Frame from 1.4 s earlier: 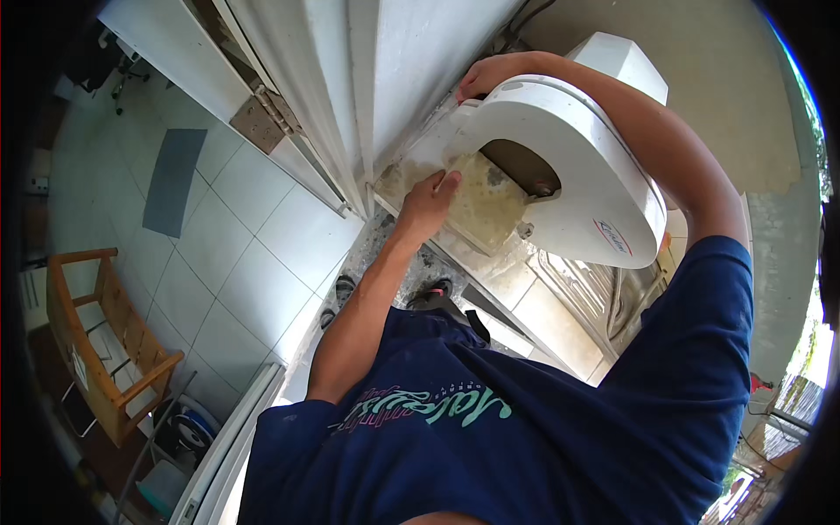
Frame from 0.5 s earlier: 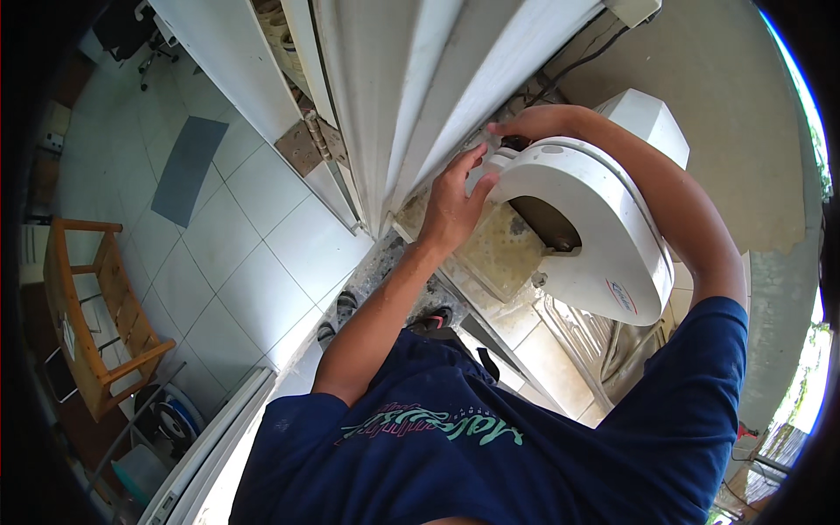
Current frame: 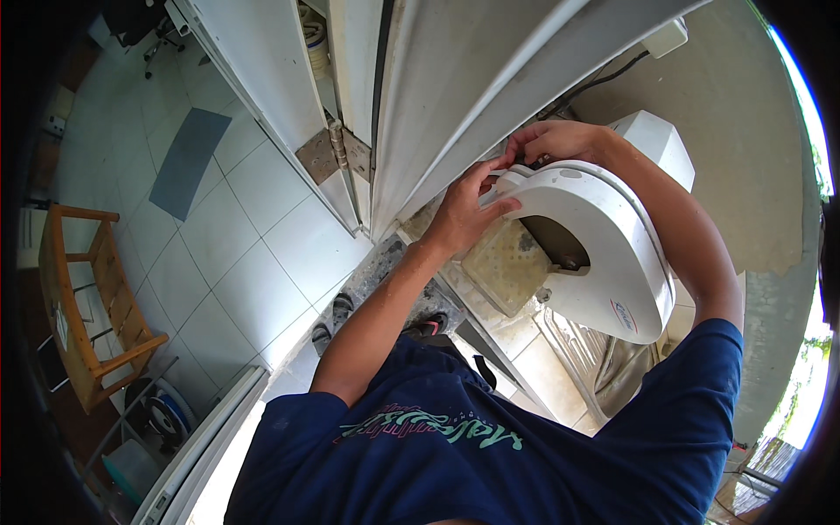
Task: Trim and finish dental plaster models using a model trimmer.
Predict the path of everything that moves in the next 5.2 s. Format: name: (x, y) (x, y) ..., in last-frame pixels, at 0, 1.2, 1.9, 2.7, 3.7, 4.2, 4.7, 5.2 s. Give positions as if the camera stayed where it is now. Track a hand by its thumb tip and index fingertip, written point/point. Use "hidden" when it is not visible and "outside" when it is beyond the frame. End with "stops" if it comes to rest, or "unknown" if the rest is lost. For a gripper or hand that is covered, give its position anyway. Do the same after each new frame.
black star knob: (528, 159) (640, 114) (665, 188) (674, 200) stops
white hinged trimmer cover with work table: (591, 245) (576, 251) (577, 242) (578, 248) (584, 253) (589, 249) (581, 235) (564, 233)
left hand: (522, 205)/(506, 162) (505, 206)/(493, 175) (467, 217)/(455, 204) (493, 219)/(494, 226) (423, 225)/(419, 217) (441, 214)/(443, 206) (474, 222)/(475, 221) (467, 244)/(468, 237)
right hand: (511, 149)/(509, 167) (640, 98)/(632, 100) (663, 192)/(671, 187) (631, 278)/(665, 255) (638, 277)/(663, 256) (644, 285)/(664, 262) (522, 312)/(504, 310) (500, 300)/(487, 298)

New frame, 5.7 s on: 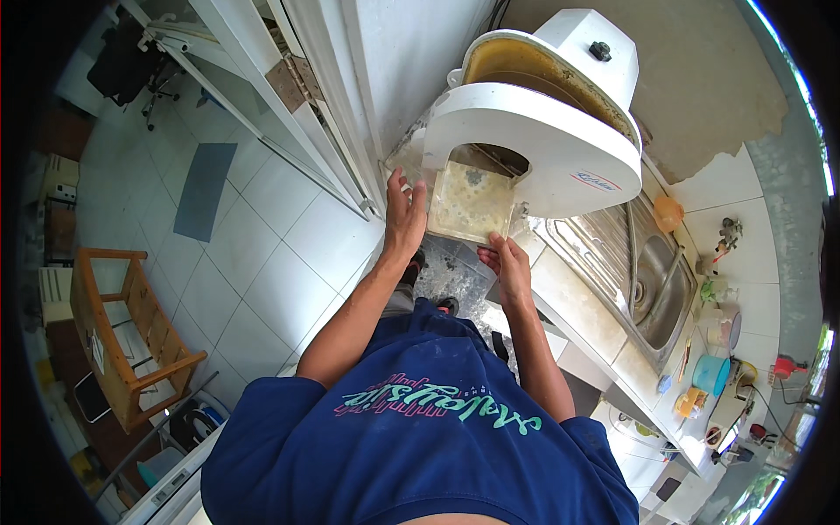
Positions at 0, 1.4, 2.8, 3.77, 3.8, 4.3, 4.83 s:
white hinged trimmer cover with work table: (528, 151) (557, 251) (599, 267) (599, 267) (599, 267) (598, 271) (603, 274)
left hand: (416, 180)/(401, 168) (453, 303)/(447, 288) (495, 213)/(497, 212) (513, 166)/(516, 148) (514, 167)/(518, 148) (500, 186)/(506, 171) (428, 245)/(438, 240)
right hand: (495, 234)/(486, 238) (529, 328)/(515, 317) (588, 340)/(596, 332) (596, 338)/(595, 326) (596, 337)/(595, 326) (606, 339)/(590, 326) (586, 360)/(575, 350)

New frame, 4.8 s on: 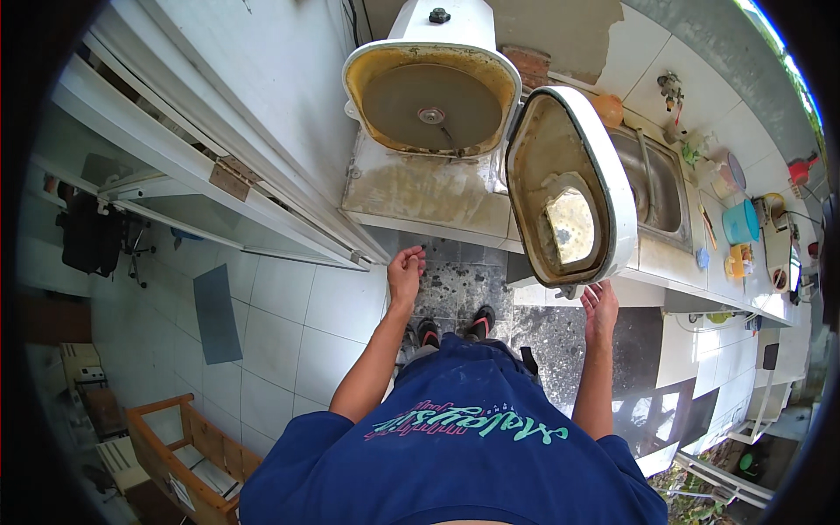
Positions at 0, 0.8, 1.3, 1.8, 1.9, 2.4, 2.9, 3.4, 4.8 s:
left hand: (415, 256)/(421, 248) (416, 268)/(422, 262) (415, 257)/(422, 251) (437, 154)/(437, 136) (439, 151)/(439, 134) (437, 146)/(440, 129) (444, 145)/(450, 129) (447, 145)/(455, 130) (507, 296)/(502, 274)
right hand: (609, 276)/(596, 275) (590, 293)/(581, 294) (587, 294)/(580, 294) (589, 304)/(583, 299) (590, 307)/(584, 302) (594, 305)/(587, 300) (594, 303)/(588, 298) (595, 304)/(588, 298) (604, 198)/(596, 197)

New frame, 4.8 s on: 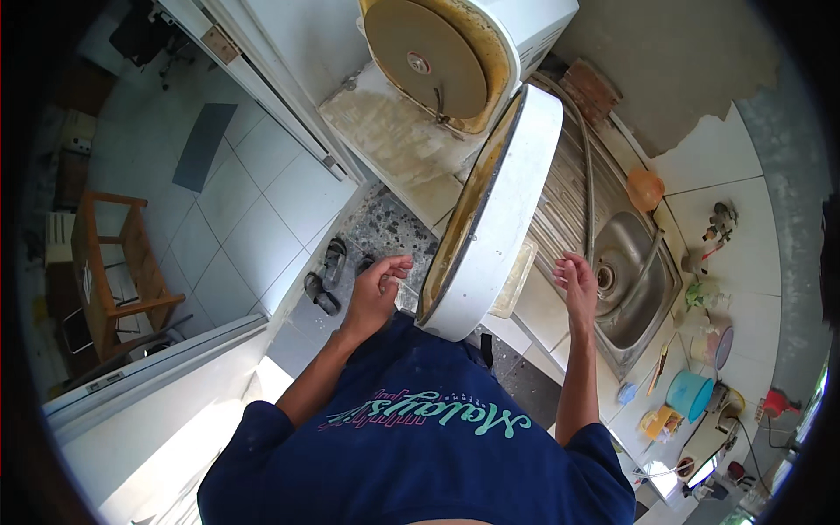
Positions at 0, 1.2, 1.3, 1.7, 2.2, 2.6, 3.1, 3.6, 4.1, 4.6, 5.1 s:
white hinged trimmer cover with work table: (492, 217) (386, 98) (388, 88) (405, 71) (415, 66) (425, 62) (431, 57) (435, 58) (424, 54) (422, 52) (427, 48)
left hand: (393, 280)/(403, 257) (309, 150)/(312, 125) (318, 137)/(316, 108) (353, 122)/(346, 84) (366, 111)/(361, 81) (358, 77)/(370, 71) (372, 57)/(392, 44) (382, 54)/(399, 41) (379, 55)/(388, 47) (379, 50)/(386, 43) (382, 45)/(395, 37)
right hand: (568, 262)/(564, 254) (385, 197)/(414, 196) (384, 186)/(411, 188) (395, 163)/(413, 173) (393, 152)/(414, 165) (402, 149)/(417, 164) (403, 146)/(426, 163) (402, 145)/(427, 161) (405, 145)/(417, 157) (402, 142)/(415, 154) (401, 138)/(415, 153)

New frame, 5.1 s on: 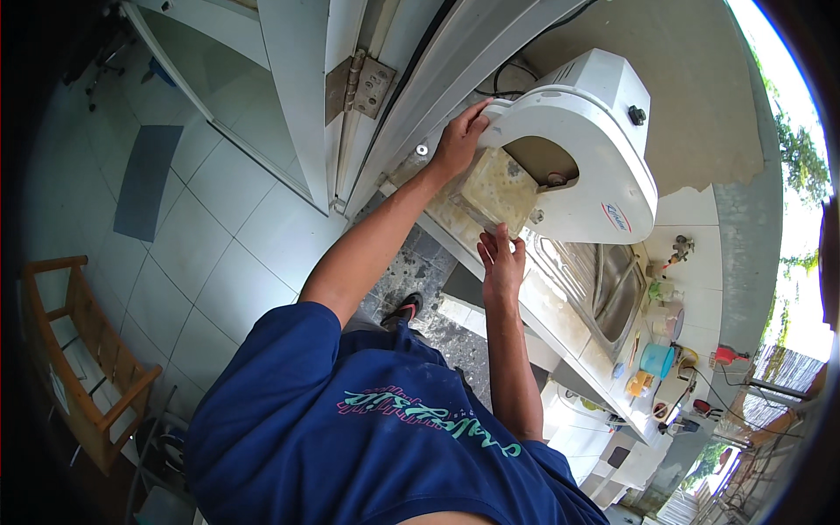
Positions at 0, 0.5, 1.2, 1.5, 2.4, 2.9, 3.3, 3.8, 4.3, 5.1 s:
black star knob: (637, 115) (637, 115) (637, 115) (637, 115) hidden hidden hidden (639, 112) (522, 90) (497, 97)
white hinged trimmer cover with work table: (575, 168) (571, 167) (564, 166) (568, 169) (549, 183) (552, 210) (550, 212) stops
small metal washer: (421, 150) (421, 150) hidden hidden (561, 82) (537, 91) (519, 99) (496, 109) hidden hidden
left hand: (488, 117)/(492, 105) (479, 114)/(484, 103) (475, 115)/(482, 105) (480, 116)/(490, 102) (476, 128)/(478, 111) (474, 128)/(466, 115) (476, 133)/(467, 115) (472, 135)/(471, 114) (473, 131)/(468, 115) (475, 130)/(465, 120)
right hand: (505, 225)/(503, 231) (498, 244)/(498, 243) (408, 162)/(417, 150) (407, 165)/(414, 154) (565, 81)/(553, 81) (496, 109)/(490, 109) (500, 109)/(498, 108) (633, 150)/(629, 119) (530, 102)/(509, 98) (500, 109)/(479, 104)

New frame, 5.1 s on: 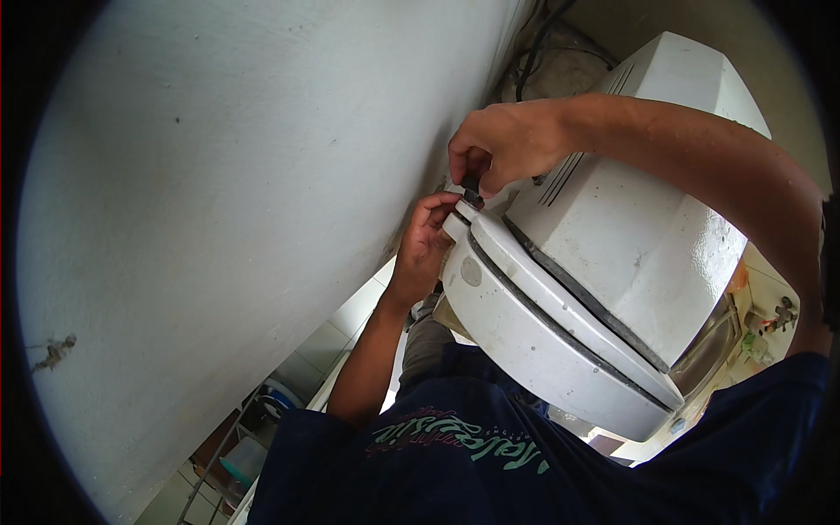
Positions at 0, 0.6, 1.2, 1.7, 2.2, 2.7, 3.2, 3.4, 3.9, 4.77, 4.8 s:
left hand: (457, 226)/(459, 195) (456, 226)/(457, 196) (454, 225)/(457, 195) (456, 224)/(463, 190) (455, 226)/(461, 192) (457, 226)/(461, 192) (455, 227)/(458, 191) (457, 226)/(455, 188) (459, 224)/(451, 182) stops
right hand: (490, 191)/(469, 175) (465, 190)/(477, 189) (455, 183)/(497, 197) (453, 183)/(507, 206) (471, 190)/(488, 198) (472, 200)/(476, 192) (439, 164)/(491, 200) (453, 177)/(506, 193) (461, 170)/(500, 191) (442, 166)/(489, 198) (442, 161)/(489, 198)

